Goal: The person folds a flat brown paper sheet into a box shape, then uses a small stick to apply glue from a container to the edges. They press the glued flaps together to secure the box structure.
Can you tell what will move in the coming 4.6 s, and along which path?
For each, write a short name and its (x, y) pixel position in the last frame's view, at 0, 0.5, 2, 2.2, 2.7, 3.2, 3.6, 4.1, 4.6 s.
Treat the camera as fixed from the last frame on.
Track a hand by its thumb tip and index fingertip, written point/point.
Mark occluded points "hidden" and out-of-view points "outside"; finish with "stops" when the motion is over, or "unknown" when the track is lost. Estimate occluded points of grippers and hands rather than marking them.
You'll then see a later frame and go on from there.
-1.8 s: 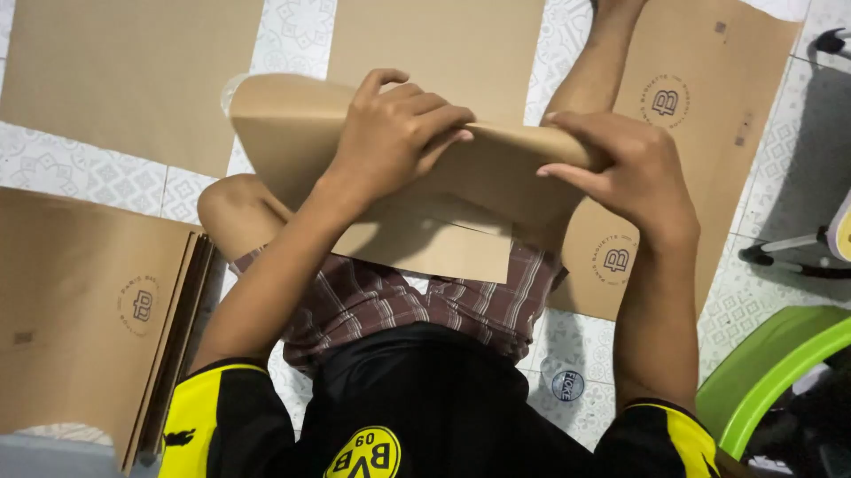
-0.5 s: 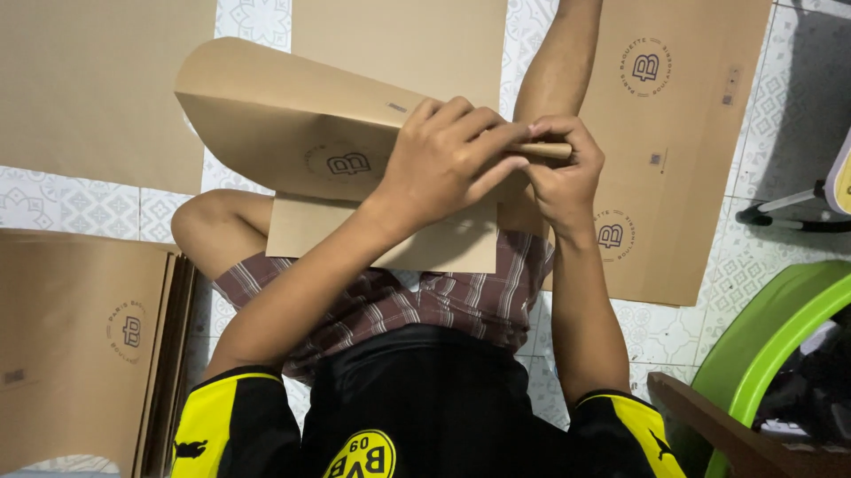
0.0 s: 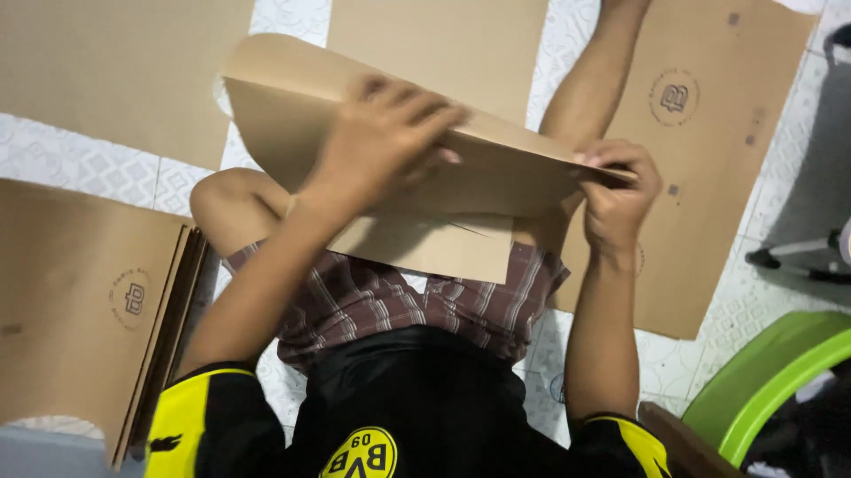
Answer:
brown paper bag sheet with logo: (419, 153) (422, 146) (387, 149) (390, 153) (390, 150) (416, 140) (362, 117) (375, 98) (404, 100)
left hand: (454, 153)/(463, 112) (420, 135)/(399, 114) (286, 78)/(284, 75) (279, 82)/(292, 79) (269, 83)/(262, 94) (276, 91)/(269, 106) (148, 42)/(151, 53) (487, 125)/(487, 85) (530, 109)/(517, 116)
right hand: (569, 156)/(593, 165) (452, 161)/(456, 124) (351, 113)/(367, 96) (366, 102)/(374, 97) (317, 108)/(323, 107) (284, 103)/(279, 95) (520, 112)/(534, 97) (542, 132)/(559, 132) (587, 134)/(595, 135)

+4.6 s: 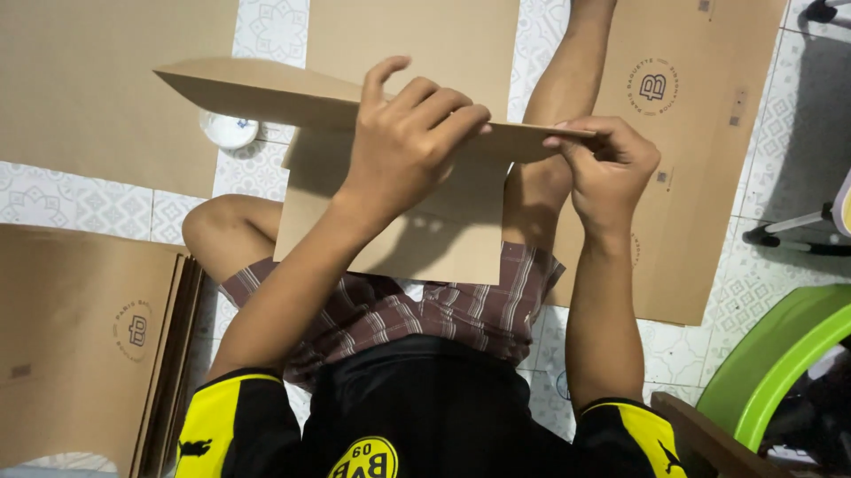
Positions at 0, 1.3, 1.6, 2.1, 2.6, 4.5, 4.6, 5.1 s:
brown paper bag sheet with logo: (372, 113) (405, 147) (384, 150) (380, 144) (376, 116) (406, 53) (392, 60) (403, 78)
left hand: (491, 110)/(479, 118) (386, 112)/(372, 77) (247, 95)/(231, 96) (213, 78)/(218, 65) (189, 22)/(194, 25) (278, 21)/outside (297, 44)/(273, 13) (336, 141)/(305, 107)
right hand: (556, 130)/(564, 129) (609, 152)/(625, 151) (609, 145)/(626, 151) (436, 109)/(425, 105) (327, 45)/(331, 47) outside outside/(576, 2) (452, 187)/(460, 164)

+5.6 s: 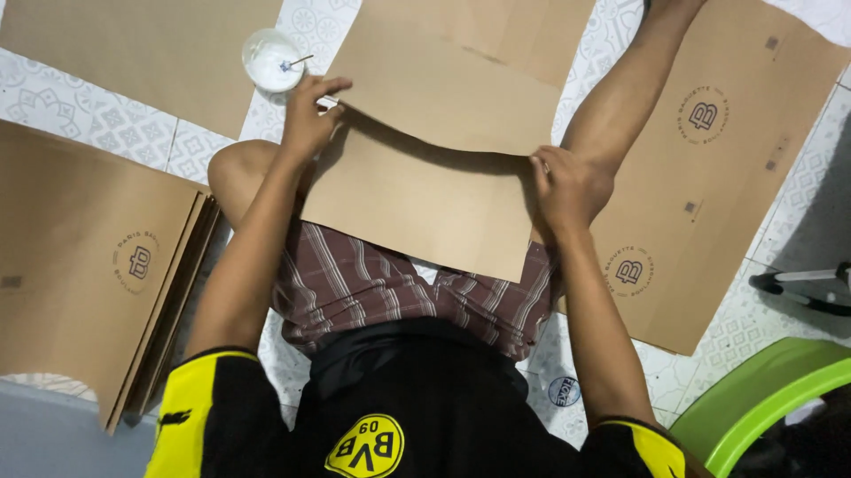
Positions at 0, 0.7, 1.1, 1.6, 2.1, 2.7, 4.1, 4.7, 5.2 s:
brown paper bag sheet with logo: (459, 60) (472, 131) (454, 130) (451, 130) (451, 132) (460, 132) stops
left hand: (340, 108)/(351, 81) (361, 70)/(343, 41) (356, 149)/(347, 105) (361, 167)/(351, 124) (360, 165)/(358, 148) (421, 184)/(423, 166) (481, 192)/(480, 189) (495, 196)/(497, 186) (517, 203)/(517, 198)
right hand: (537, 157)/(535, 155) (589, 147)/(651, 106) (578, 144)/(623, 107) (415, 187)/(409, 134) (419, 184)/(413, 150) (454, 197)/(441, 173) (524, 216)/(542, 187) (545, 209)/(564, 194) (545, 210)/(565, 200)

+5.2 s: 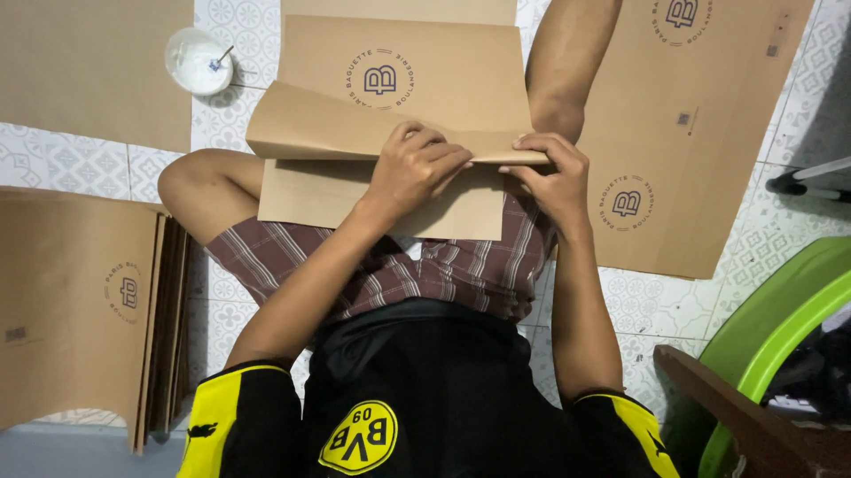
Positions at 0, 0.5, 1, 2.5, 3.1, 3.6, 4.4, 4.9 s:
brown paper bag sheet with logo: (396, 96) (397, 94) (396, 96) (386, 95) (375, 99) (376, 98) (379, 86) (376, 84)
left hand: (468, 162)/(467, 157) (490, 164)/(490, 160) (504, 165)/(501, 162) (427, 160)/(430, 160) (325, 163)/(327, 161) (251, 164)/(262, 160) (183, 157)/(184, 154) (261, 155)/(245, 128)
right hand: (501, 164)/(518, 148) (503, 162)/(519, 151) (511, 160)/(523, 150) (500, 158)/(504, 161) (487, 152)/(493, 155) (487, 163)/(492, 163) (496, 158)/(504, 160) (481, 179)/(482, 161)

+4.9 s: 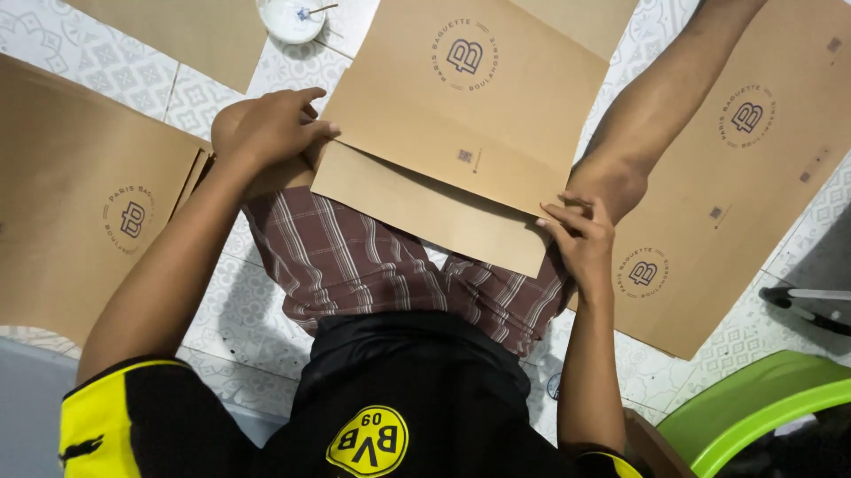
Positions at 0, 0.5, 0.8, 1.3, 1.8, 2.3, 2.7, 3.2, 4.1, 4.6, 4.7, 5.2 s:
brown paper bag sheet with logo: (463, 93) (495, 22) (506, 1) (506, 9) outside (490, 14) (495, 6) stops
small round white glue container: (293, 13) (293, 13) (293, 13) (293, 13) (293, 13) (293, 13) (293, 13) (310, 13) (316, 12) (322, 11) stops
small blue-tipped glue stick: (319, 9) (319, 9) (319, 9) (319, 9) (319, 9) (319, 9) (319, 9) (325, 12) outside (309, 13) (307, 2) (304, 4)
left hand: (336, 129)/(324, 94) (372, 63)/(369, 35) (380, 65)/(364, 18) (378, 45)/(368, 27) (348, 35)/(364, 43) (378, 83)/(391, 73) (276, 4)/(288, 33) (279, 11)/outside (286, 4)/outside stops
right hand: (541, 219)/(548, 203) (555, 136)/(557, 131) (584, 105)/(603, 90) (581, 100)/(590, 104) (677, 57)/(628, 61) (548, 93)/(550, 93) outside (346, 19)/(343, 8) outside/(330, 2) (325, 16)/(330, 20) (326, 9)/(329, 16) (322, 11)/(325, 15)

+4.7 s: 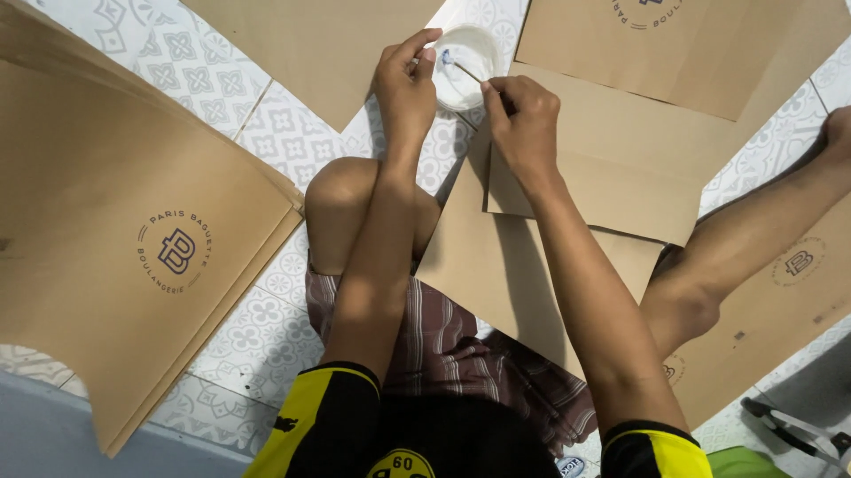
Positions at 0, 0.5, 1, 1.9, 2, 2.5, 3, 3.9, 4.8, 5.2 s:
brown paper bag sheet with logo: (625, 86) (625, 86) (625, 86) (625, 86) (625, 86) (625, 86) (603, 143) (598, 148) (590, 145) (580, 135)
small round white glue container: (463, 68) (461, 67) (445, 50) (445, 35) (439, 40) stops
small blue-tipped glue stick: (467, 72) (463, 73) (484, 73) (607, 199) (613, 204) (648, 200) (678, 278) (556, 180) (603, 169) (734, 154)
left hand: (427, 53)/(438, 33) (422, 53)/(435, 33) (412, 44)/(414, 23) (485, 89)/(490, 78) (493, 103)/(502, 92) (493, 115)/(489, 99) (531, 146)/(524, 116) (532, 135)/(531, 87) (527, 128)/(525, 83) (515, 120)/(505, 55)
right hand: (488, 87)/(486, 92) (483, 89)/(482, 92) (510, 97)/(498, 108) (610, 228)/(591, 222) (615, 233)/(598, 227) (638, 221)/(626, 212) (677, 296)/(668, 289) (568, 205)/(563, 199) (612, 194)/(607, 192) (742, 178)/(729, 181)

